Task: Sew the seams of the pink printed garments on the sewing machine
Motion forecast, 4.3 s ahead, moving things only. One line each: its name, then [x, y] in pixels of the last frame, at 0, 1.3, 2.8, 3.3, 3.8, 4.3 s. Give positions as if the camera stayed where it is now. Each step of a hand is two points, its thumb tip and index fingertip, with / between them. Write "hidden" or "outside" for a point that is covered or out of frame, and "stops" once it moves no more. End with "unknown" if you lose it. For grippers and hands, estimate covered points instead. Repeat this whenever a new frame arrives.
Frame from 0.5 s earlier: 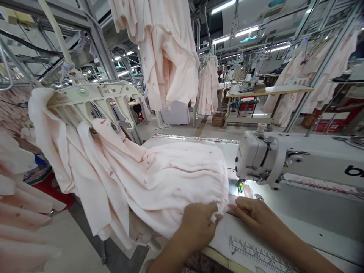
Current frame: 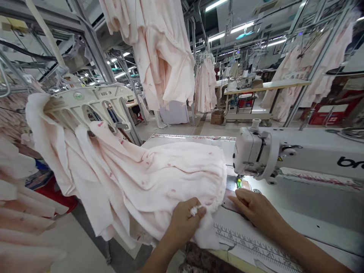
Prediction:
pink printed garment with gathered edge: [173, 178] [174, 182] [183, 182] stops
left hand: [204, 208]/[197, 219] [201, 200]/[199, 214] [212, 192]/[227, 197] [229, 205]/[237, 202] [233, 225]/[238, 219] [238, 234]/[239, 222]
right hand: [232, 197]/[244, 207] [222, 207]/[226, 210] [226, 213]/[238, 227] outside [240, 213]/[250, 223] [241, 210]/[249, 220]

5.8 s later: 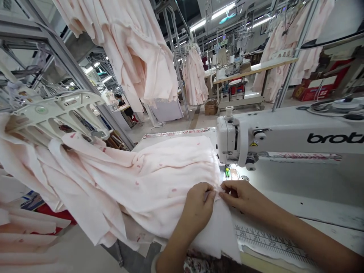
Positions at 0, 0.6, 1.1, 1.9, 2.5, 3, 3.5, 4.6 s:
pink printed garment with gathered edge: [169, 180] [170, 181] [170, 180] [171, 173] [179, 165] [182, 163] stops
left hand: [213, 192]/[215, 196] [209, 193]/[212, 200] [210, 198]/[225, 199] [217, 187]/[226, 183] [221, 173]/[224, 169] [220, 172]/[222, 170] [223, 171]/[225, 170] [230, 177]/[223, 176]
right hand: [218, 192]/[228, 200] [216, 194]/[228, 200] [229, 187]/[236, 193] [239, 203]/[221, 198] [246, 185]/[232, 187] [246, 184]/[231, 183] [242, 184]/[234, 182] [239, 187]/[230, 189]

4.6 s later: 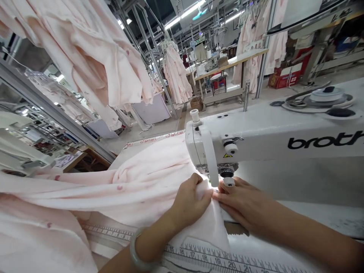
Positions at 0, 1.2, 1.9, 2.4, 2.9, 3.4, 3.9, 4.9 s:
left hand: [210, 189]/[204, 188] [205, 203]/[209, 199] [207, 199]/[206, 202] [209, 196]/[208, 198] [206, 197]/[212, 191] [204, 198]/[214, 195] [204, 200]/[213, 194] [200, 196]/[212, 193]
right hand: [221, 201]/[213, 202] [223, 194]/[216, 195] [217, 189]/[216, 192] [218, 186]/[219, 192] unknown

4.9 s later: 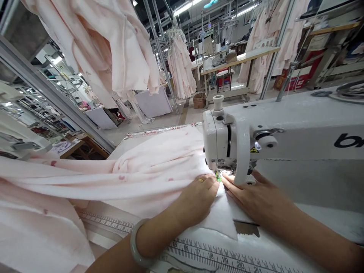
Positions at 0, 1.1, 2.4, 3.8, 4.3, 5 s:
left hand: [207, 192]/[220, 190] [207, 203]/[204, 203] [212, 186]/[216, 186] [211, 190]/[212, 193] [207, 191]/[213, 192] [220, 200]/[216, 193]
right hand: [240, 187]/[219, 182] [233, 194]/[230, 198] [233, 189]/[228, 190] [238, 184]/[228, 190] unknown

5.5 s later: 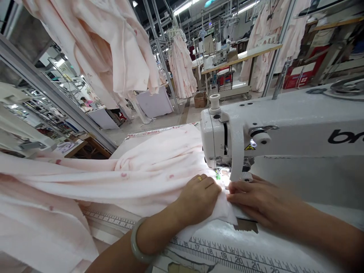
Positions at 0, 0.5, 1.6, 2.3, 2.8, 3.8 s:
left hand: [216, 191]/[216, 195] [220, 196]/[222, 198] [215, 190]/[219, 190] [214, 206]/[211, 208] [223, 209]/[220, 212] [214, 192]/[217, 189]
right hand: [235, 199]/[227, 205] [236, 200]/[228, 205] [235, 192]/[225, 186] [236, 215]/[238, 222] [238, 216]/[238, 223] unknown

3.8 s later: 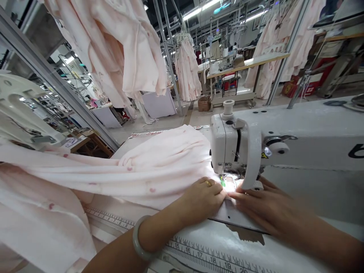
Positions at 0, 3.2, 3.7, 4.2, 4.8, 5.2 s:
pink printed garment with gathered edge: [166, 167] [124, 188] stops
long pink printed fabric piece: hidden hidden [177, 230] [177, 239] [181, 240] [180, 241]

